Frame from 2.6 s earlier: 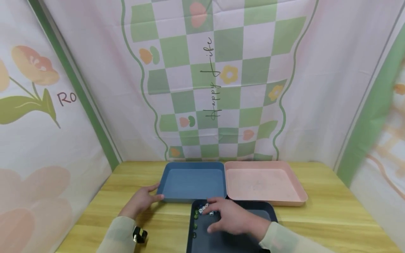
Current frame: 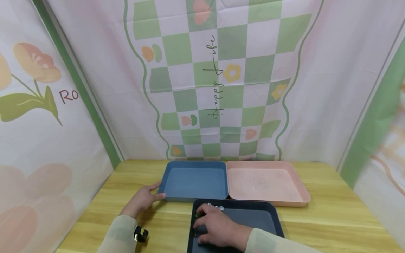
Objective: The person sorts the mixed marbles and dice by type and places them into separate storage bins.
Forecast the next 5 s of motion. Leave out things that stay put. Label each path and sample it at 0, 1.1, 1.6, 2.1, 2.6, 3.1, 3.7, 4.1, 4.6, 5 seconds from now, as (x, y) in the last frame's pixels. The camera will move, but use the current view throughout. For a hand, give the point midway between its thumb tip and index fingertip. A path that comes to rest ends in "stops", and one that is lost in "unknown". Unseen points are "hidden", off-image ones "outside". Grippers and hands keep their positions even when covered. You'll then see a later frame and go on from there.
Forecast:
dark green glass marble: hidden (199, 231) (199, 227) (198, 223) (198, 219) (211, 195) (234, 174) (244, 166) (247, 164) (248, 166)
right hand: (203, 235) (201, 237) (202, 236) (202, 235) (207, 223) (219, 196) (242, 175) (251, 167) (255, 163) (255, 165)

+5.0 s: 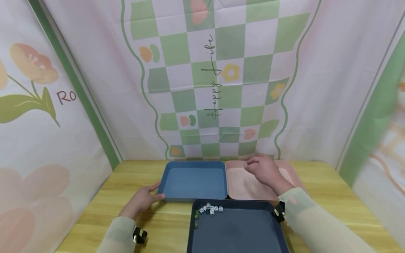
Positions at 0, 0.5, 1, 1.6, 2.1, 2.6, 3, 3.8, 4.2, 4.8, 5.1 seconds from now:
dark green glass marble: (246, 166) (245, 166) (245, 167) (229, 183) stops
right hand: (254, 164) (252, 166) (251, 169) (250, 166) (247, 163) (237, 169) (228, 181) (214, 207) (212, 213) (209, 220) (208, 222)

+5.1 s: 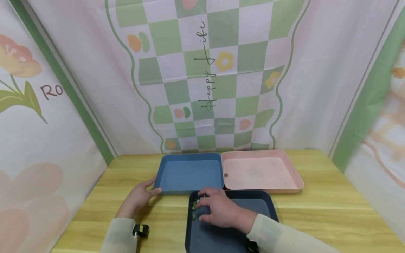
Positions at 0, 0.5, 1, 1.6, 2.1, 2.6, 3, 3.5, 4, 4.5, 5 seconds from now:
right hand: (205, 214) (204, 219) (202, 221) (200, 222) (201, 223) (203, 224) (203, 223) (202, 223) (202, 222) (201, 221) (203, 216)

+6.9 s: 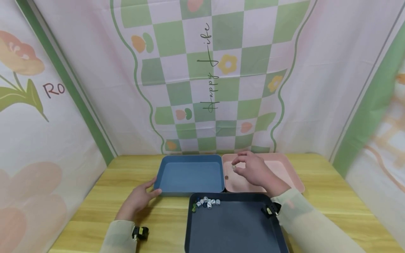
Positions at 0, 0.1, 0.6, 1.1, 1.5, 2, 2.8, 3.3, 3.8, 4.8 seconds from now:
green glass marble: (234, 167) (234, 166) (234, 166) (233, 166) (226, 174) stops
right hand: (241, 167) (242, 167) (241, 166) (240, 166) (240, 160) (240, 162) (236, 165) (231, 174) (227, 183) (224, 202)

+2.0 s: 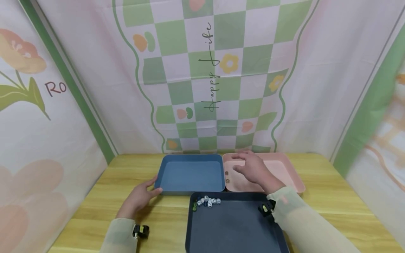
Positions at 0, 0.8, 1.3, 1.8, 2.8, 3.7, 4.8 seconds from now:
right hand: (241, 161) (237, 164) (232, 173) (228, 182) (225, 201) (226, 204) (229, 201)

